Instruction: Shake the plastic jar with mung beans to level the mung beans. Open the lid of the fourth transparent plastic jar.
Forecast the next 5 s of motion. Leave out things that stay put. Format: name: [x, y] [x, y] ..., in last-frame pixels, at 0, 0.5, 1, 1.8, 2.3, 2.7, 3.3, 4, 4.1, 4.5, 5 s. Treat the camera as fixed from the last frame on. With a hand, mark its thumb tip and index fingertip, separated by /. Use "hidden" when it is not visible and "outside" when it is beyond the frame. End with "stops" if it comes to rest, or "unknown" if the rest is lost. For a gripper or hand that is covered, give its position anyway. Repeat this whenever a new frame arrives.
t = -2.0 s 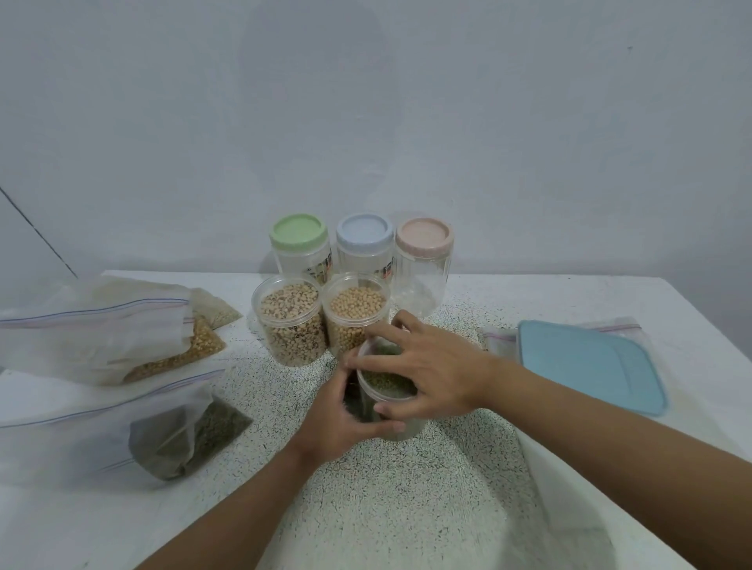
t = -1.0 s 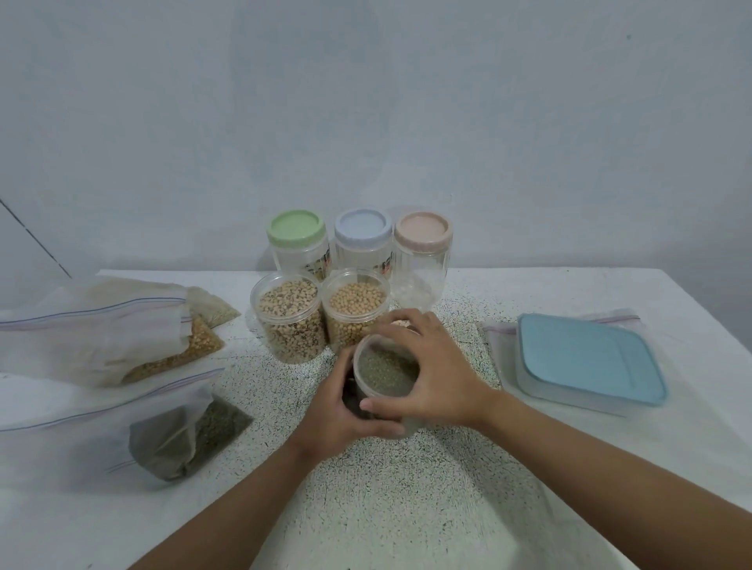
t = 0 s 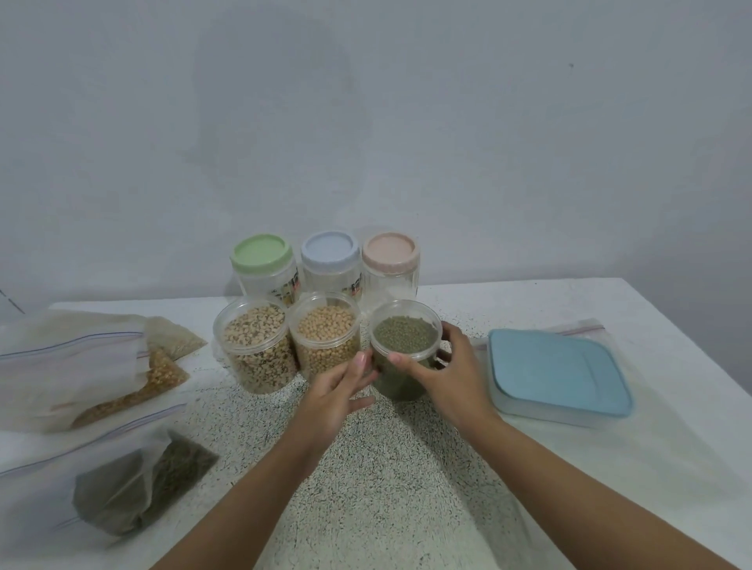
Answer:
short clear jar of mung beans: [404, 351] [398, 334] stops
tall clear plastic jar: [390, 284] [390, 284] [390, 284] [396, 252] [343, 263] [311, 401] [306, 418] [317, 421] [318, 422] stops
pink jar lid: [390, 250] [390, 250] [390, 250] [402, 208] [363, 175] [303, 347] [291, 372] [297, 385] [299, 382] [293, 388] [286, 392]
left hand: [365, 356]/[373, 348] [363, 347]/[370, 335] [373, 249]/[378, 250] [397, 186]/[392, 181] [334, 146]/[348, 144] [286, 349]/[295, 305] [326, 447]/[302, 359] [332, 427]/[317, 352] [333, 426]/[319, 356] [335, 425]/[321, 361] [329, 426]/[311, 360]
right hand: [388, 357]/[430, 317] [384, 343]/[423, 308] [394, 269]/[427, 247] [378, 247]/[412, 201] [329, 237]/[368, 163] [287, 412]/[311, 311] [241, 388]/[271, 323] [264, 421]/[256, 382] [258, 421]/[258, 377] [265, 429]/[259, 388] [263, 432]/[258, 395]

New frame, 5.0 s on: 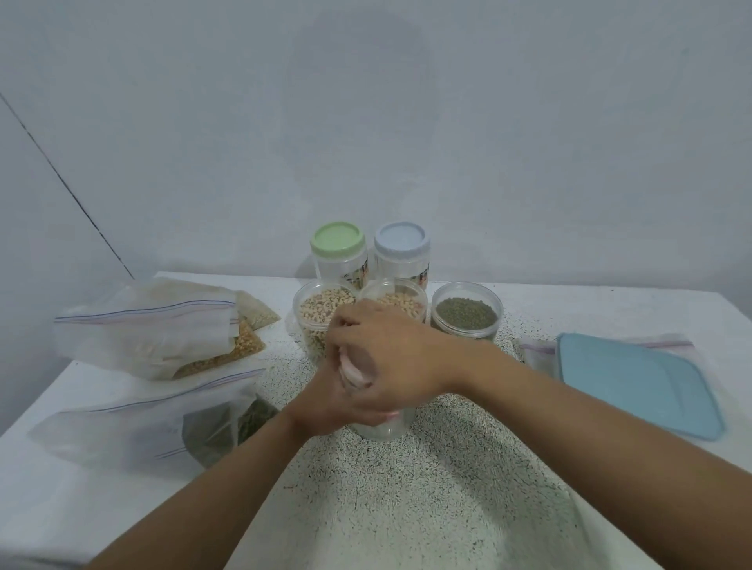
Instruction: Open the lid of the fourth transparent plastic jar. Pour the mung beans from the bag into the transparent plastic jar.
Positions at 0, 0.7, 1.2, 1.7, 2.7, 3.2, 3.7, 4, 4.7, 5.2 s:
tall clear plastic jar: [381, 405] [376, 399] [378, 398] [377, 398] [386, 382] [402, 388] stops
pink jar lid: [362, 364] [363, 349] [362, 346] [361, 346] [454, 408] [462, 416] stops
zip bag of mung beans: [159, 429] [159, 429] [159, 429] [159, 429] [159, 429] [159, 429] [159, 429] [159, 429] [172, 432] [128, 414]
left hand: [392, 405]/[376, 342] [391, 404]/[392, 351] [391, 404]/[392, 368] [386, 406]/[392, 369] [406, 415]/[384, 337] [421, 435]/[407, 343] [330, 364]/[325, 325] [233, 344]/[228, 340] [162, 392]/[171, 398] [155, 373]/[140, 379]
right hand: [339, 398]/[335, 364] [319, 360]/[330, 325] [322, 368]/[336, 314] [325, 368]/[347, 318] [453, 377]/[445, 367] [459, 396]/[455, 376] [446, 296]/[441, 300] [324, 293]/[323, 299] [204, 375]/[227, 374] [196, 372]/[201, 378]

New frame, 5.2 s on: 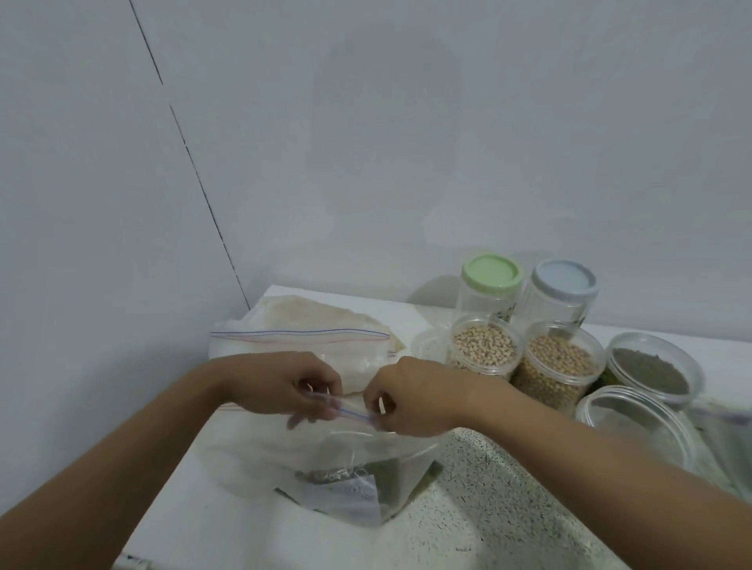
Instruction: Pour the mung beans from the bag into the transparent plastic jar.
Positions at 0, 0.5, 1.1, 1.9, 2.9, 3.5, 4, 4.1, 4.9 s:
zip bag of mung beans: [329, 458] [360, 405] [439, 470] [517, 529] [520, 495] [493, 487] [501, 474] [511, 477] [521, 397]
left hand: [340, 411]/[323, 415] [397, 320]/[376, 331] [466, 329]/[456, 351] [505, 388]/[482, 407] [437, 390]/[413, 419] [404, 359]/[424, 359] [442, 372]/[467, 373] [437, 352]/[448, 355] [386, 306]/[394, 299]
right hand: [378, 413]/[382, 420] [446, 312]/[443, 319] [487, 309]/[477, 313] [491, 404]/[496, 396] [462, 323]/[471, 369] [450, 328]/[473, 352] [445, 290]/[458, 329] [451, 275]/[463, 317] [530, 254]/[529, 272]

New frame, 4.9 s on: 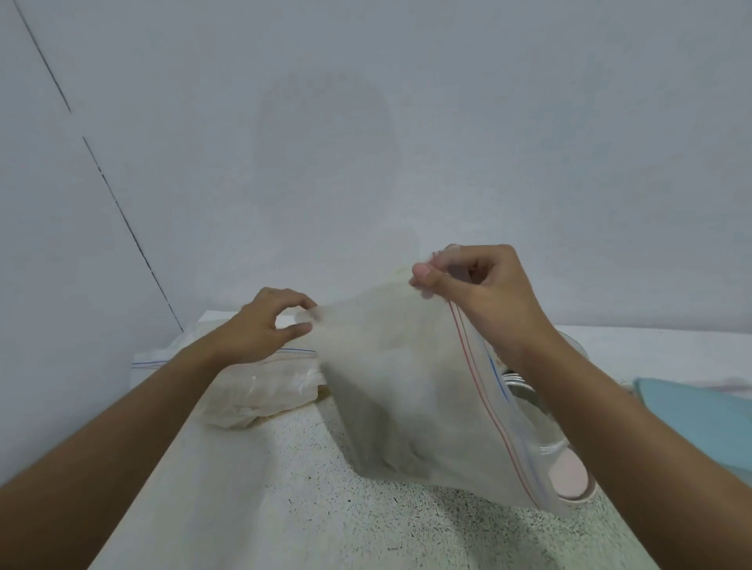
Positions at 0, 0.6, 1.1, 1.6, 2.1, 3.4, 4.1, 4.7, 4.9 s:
zip bag of mung beans: [417, 394] [430, 383] [423, 381] [423, 368] [422, 313] [478, 262] [498, 271] [489, 270] [497, 270]
left hand: [312, 324]/[319, 316] [311, 316]/[311, 312] [314, 336]/[315, 321] [316, 296]/[317, 304] [309, 206]/[311, 212] [336, 94]/[342, 107] [356, 84]/[365, 101] [365, 87]/[379, 98] [379, 80]/[397, 95]
right hand: [417, 267]/[418, 283] [423, 262]/[419, 270] [436, 265]/[431, 273] [443, 252]/[437, 259] [503, 177]/[486, 186] [679, 152]/[643, 154] [678, 172]/[662, 184] [654, 191]/[649, 203] [668, 198]/[661, 210]

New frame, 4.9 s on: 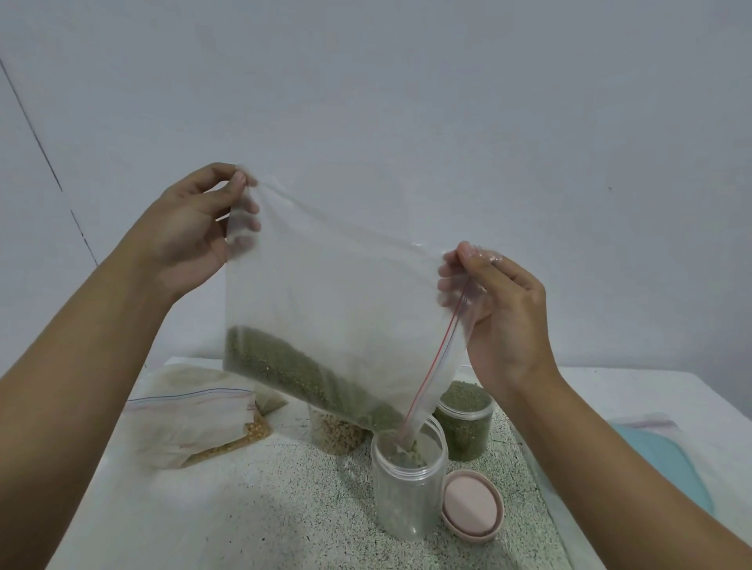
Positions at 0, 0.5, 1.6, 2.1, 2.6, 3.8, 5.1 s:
zip bag of mung beans: [338, 311] [344, 316] [347, 314] [349, 316] [348, 316] [353, 317] [355, 317]
left hand: [248, 176]/[256, 186] [254, 173]/[262, 182] [261, 168]/[267, 177] [266, 172]/[273, 181] [264, 169]/[272, 177] [273, 165]/[280, 173] [280, 165]/[287, 174]
right hand: [457, 254]/[450, 264] [464, 256]/[457, 268] [465, 258]/[458, 269] [468, 263]/[461, 272] [467, 262]/[460, 272] [471, 264]/[465, 274] [473, 265]/[465, 273]

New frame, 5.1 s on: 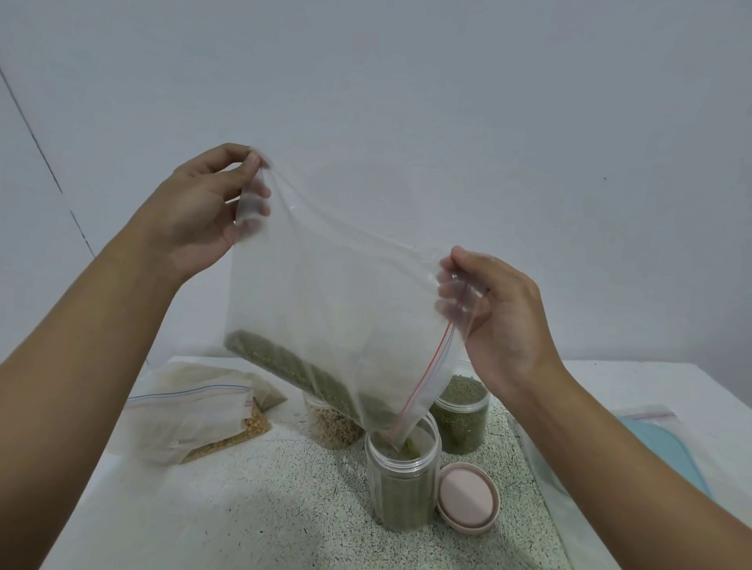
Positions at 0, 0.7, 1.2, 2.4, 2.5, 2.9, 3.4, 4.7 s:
zip bag of mung beans: [340, 309] [341, 309] [342, 311] [345, 316] [346, 317] [348, 317] [351, 321] [367, 313]
left hand: [263, 160]/[269, 168] [264, 158]/[272, 166] [269, 156]/[276, 163] [282, 153]/[290, 163] [284, 152]/[294, 161] [291, 149]/[299, 159] [304, 152]/[314, 162] [346, 136]/[354, 149]
right hand: [454, 254]/[447, 263] [454, 256]/[449, 266] [456, 257]/[453, 268] [459, 265]/[459, 274] [460, 265]/[459, 276] [460, 267]/[459, 280] [463, 274]/[461, 284] [488, 279]/[486, 285]

